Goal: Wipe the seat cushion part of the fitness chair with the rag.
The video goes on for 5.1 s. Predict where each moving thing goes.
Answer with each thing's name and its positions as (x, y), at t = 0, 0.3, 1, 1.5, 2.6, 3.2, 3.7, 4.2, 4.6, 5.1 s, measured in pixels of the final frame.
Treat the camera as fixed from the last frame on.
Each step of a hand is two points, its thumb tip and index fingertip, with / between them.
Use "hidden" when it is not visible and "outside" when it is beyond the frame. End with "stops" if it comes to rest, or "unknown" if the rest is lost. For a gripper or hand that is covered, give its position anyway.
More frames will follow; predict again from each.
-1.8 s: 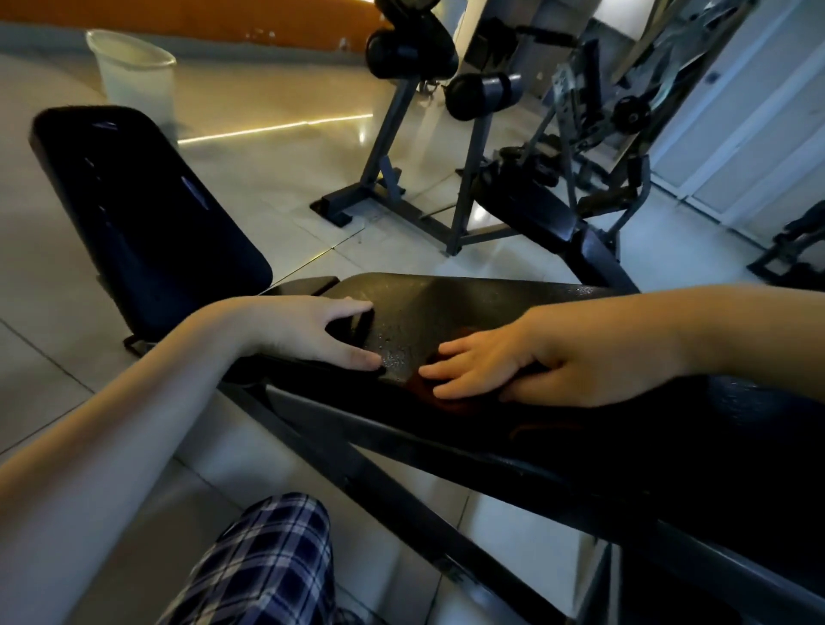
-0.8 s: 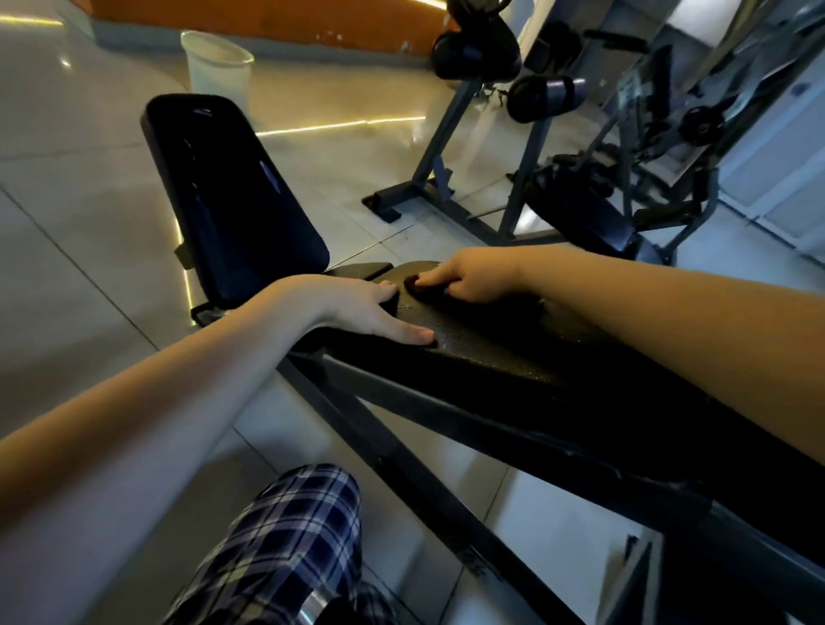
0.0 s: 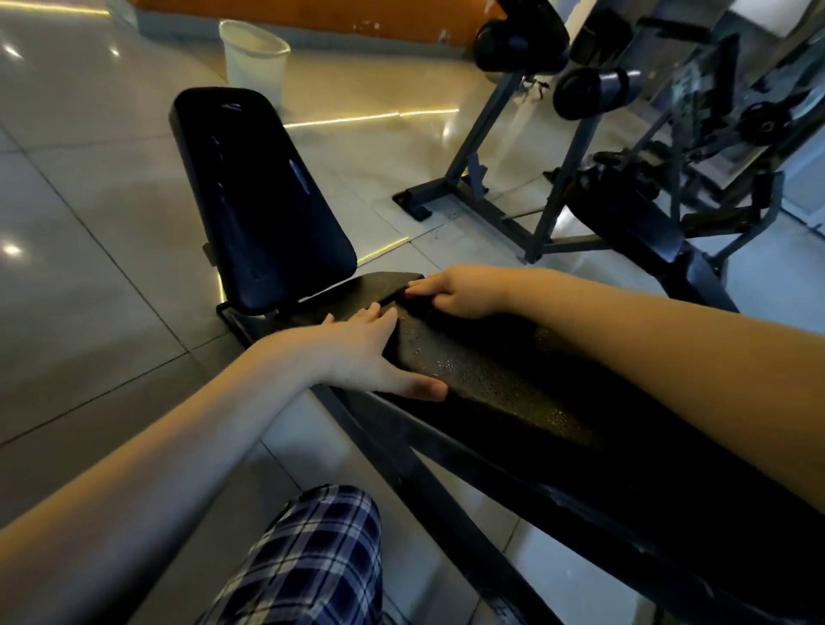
dark maroon rag: (423, 305) (416, 306) (353, 346) (393, 393) (497, 306) (604, 380) (571, 366) (474, 350) (425, 360) (509, 465)
left hand: (436, 391)/(401, 308) (398, 386)/(356, 312) (355, 407)/(328, 312) (355, 413)/(329, 311) (458, 181)/(471, 225) (780, 380)/(629, 310) (556, 294)/(669, 232) (504, 253)/(526, 255) (461, 345)/(436, 340) (519, 407)/(553, 390)
right hand: (436, 301)/(401, 291) (426, 300)/(389, 294) (359, 327)/(326, 326) (415, 397)/(374, 410) (546, 298)/(484, 283) (640, 325)/(611, 230) (686, 244)/(673, 284) (588, 287)/(560, 275) (630, 344)/(594, 335) (726, 415)/(704, 401)

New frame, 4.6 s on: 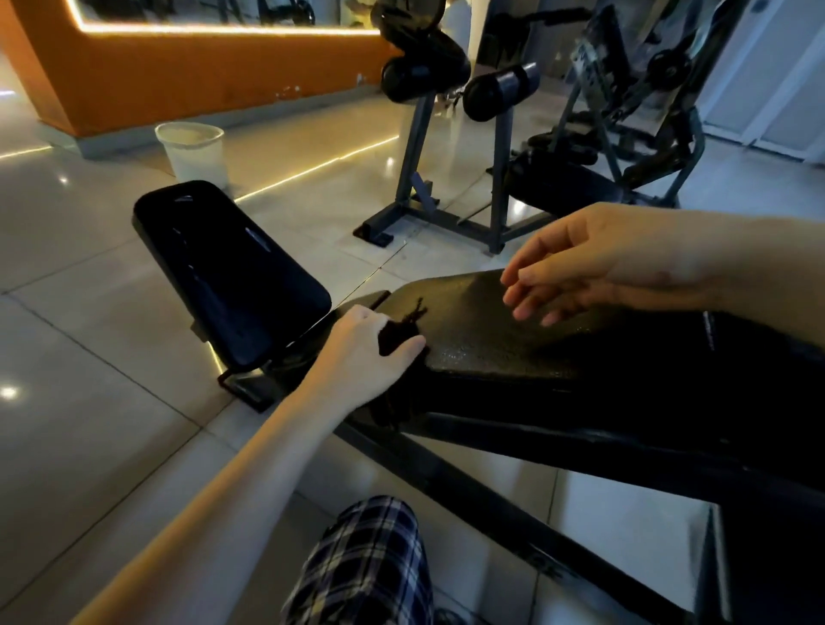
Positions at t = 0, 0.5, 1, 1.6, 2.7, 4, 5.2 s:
dark maroon rag: (397, 354) (468, 404) (539, 427) (530, 418) (570, 429) (482, 393) (451, 407)
left hand: (420, 332)/(402, 335) (464, 359)/(484, 337) (535, 425)/(556, 380) (516, 422)/(527, 375) (565, 450)/(578, 375) (468, 413)/(473, 362) (456, 435)/(443, 355)
right hand: (522, 283)/(502, 286) (612, 313)/(594, 309) (571, 310)/(545, 292) (573, 309)/(547, 293) (572, 309)/(547, 291) (567, 314)/(541, 298) (473, 407)/(480, 315)

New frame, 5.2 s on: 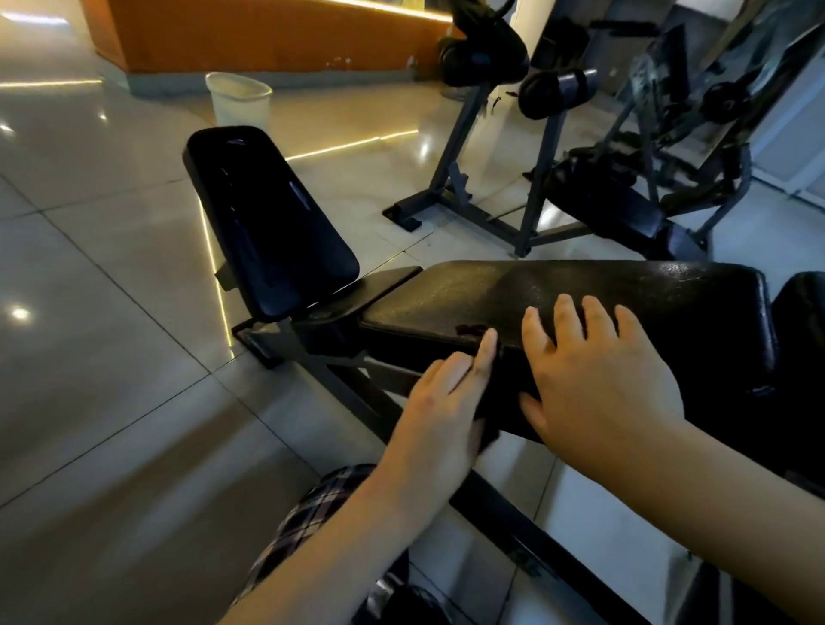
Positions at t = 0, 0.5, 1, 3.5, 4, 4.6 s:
dark maroon rag: (482, 380) (423, 364) (337, 386) (255, 163) (341, 126) (339, 281)
left hand: (481, 409)/(483, 328) (433, 399)/(436, 322) (344, 349)/(340, 307) (272, 54)/(248, 14) (359, 135)/(347, 112) (339, 325)/(290, 311)
right hand: (508, 382)/(528, 294) (506, 384)/(528, 298) (491, 390)/(506, 292) (299, 133)/(301, 143) (331, 49)/(292, 95) (359, 274)/(333, 275)

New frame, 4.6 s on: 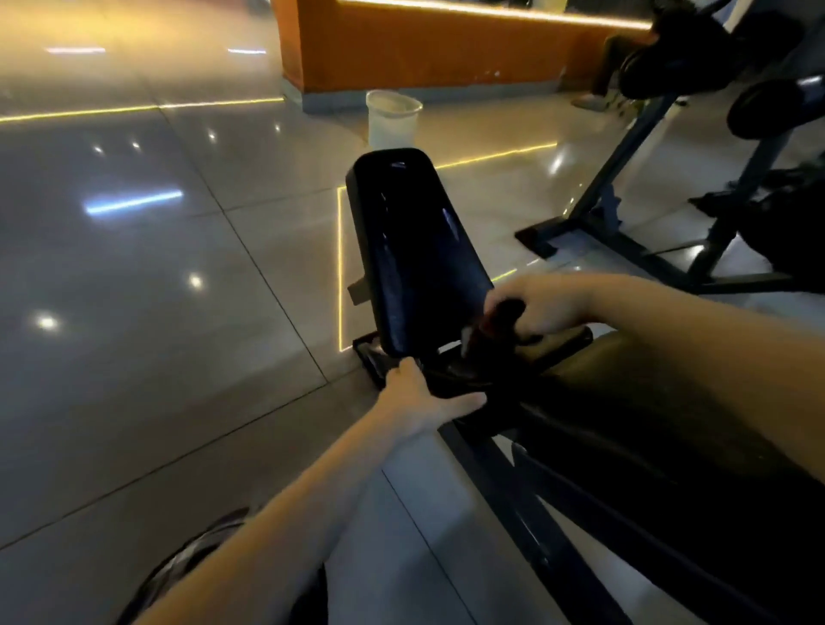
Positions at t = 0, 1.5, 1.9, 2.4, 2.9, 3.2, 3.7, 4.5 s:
dark maroon rag: (494, 341) (475, 369) (450, 364) (449, 362) (472, 374) (445, 367) (455, 362) (446, 367)
left hand: (488, 397)/(426, 358) (445, 382)/(422, 319) (444, 382)/(420, 319) (454, 381)/(420, 338) (453, 387)/(420, 328) (446, 385)/(421, 313) stops
right hand: (520, 337)/(487, 333) (487, 370)/(444, 355) (444, 357)/(410, 351) (446, 356)/(413, 353) (488, 378)/(433, 373) (449, 363)/(413, 361) (459, 356)/(427, 352) (451, 366)/(414, 366)

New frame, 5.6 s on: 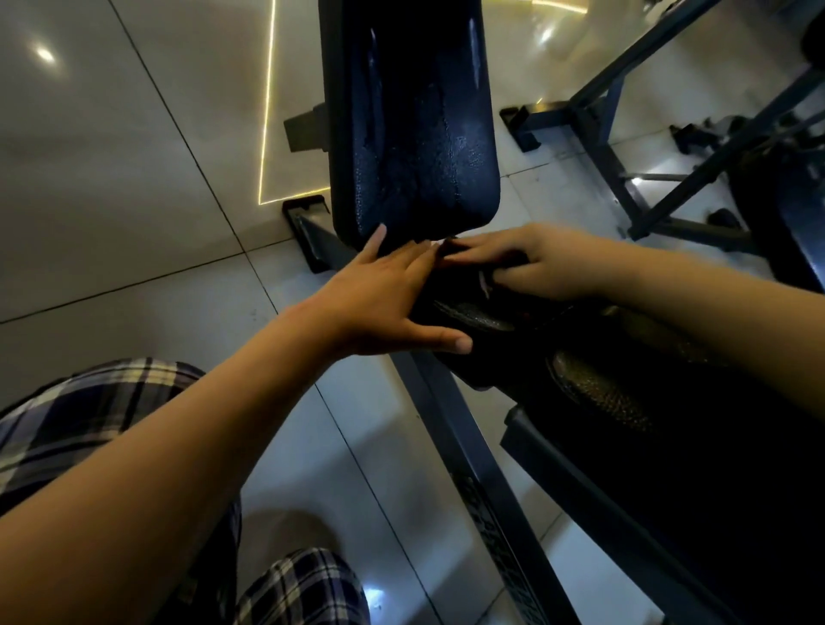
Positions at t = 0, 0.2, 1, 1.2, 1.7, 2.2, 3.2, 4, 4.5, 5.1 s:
dark maroon rag: (477, 273) (458, 253) (485, 242) (532, 282) (502, 239) (539, 246) (522, 242) (473, 253) (519, 247) (476, 306)
left hand: (470, 344)/(445, 234) (474, 341)/(444, 249) (520, 340)/(468, 264) (517, 340)/(470, 263) (521, 342)/(494, 250) (535, 343)/(495, 259) (485, 381)/(502, 257) (472, 364)/(474, 273) (466, 357)/(457, 285) (414, 301)/(443, 269)
right hand: (494, 277)/(437, 261) (466, 252)/(428, 236) (493, 241)/(465, 226) (555, 294)/(488, 276) (504, 235)/(482, 225) (548, 246)/(509, 232) (546, 243)/(512, 233) (486, 254)/(449, 239) (531, 255)/(488, 234) (507, 306)/(435, 270)

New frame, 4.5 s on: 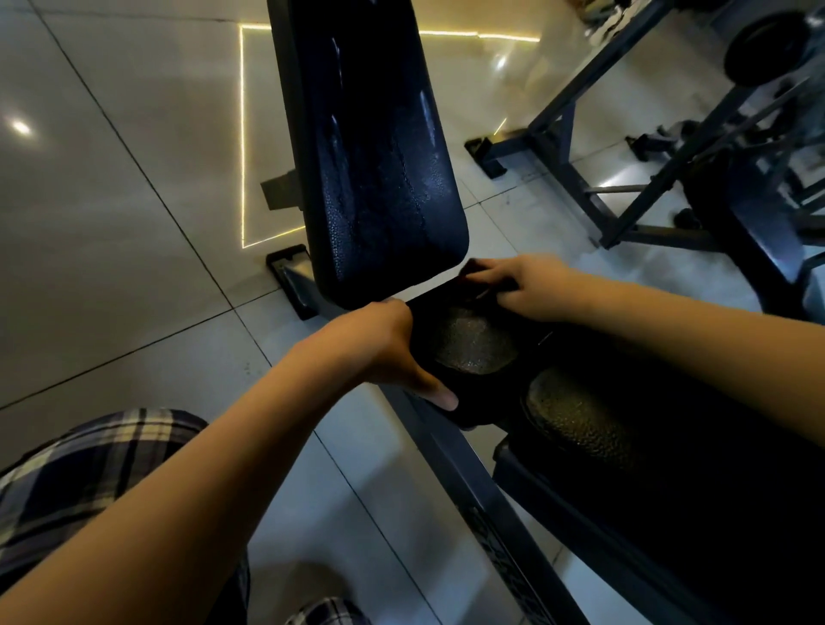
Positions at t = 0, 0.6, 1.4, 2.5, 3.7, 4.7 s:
dark maroon rag: (490, 286) (454, 353) (433, 405) (396, 377) (354, 17) outside
left hand: (451, 400)/(437, 328) (398, 348)/(423, 313) (337, 313)/(379, 265) (336, 332)/(370, 286) (337, 166)/outside (328, 177)/outside
right hand: (502, 293)/(460, 276) (482, 349)/(412, 325) (465, 439)/(405, 417) (423, 419)/(401, 403) (341, 39)/outside (354, 6)/outside

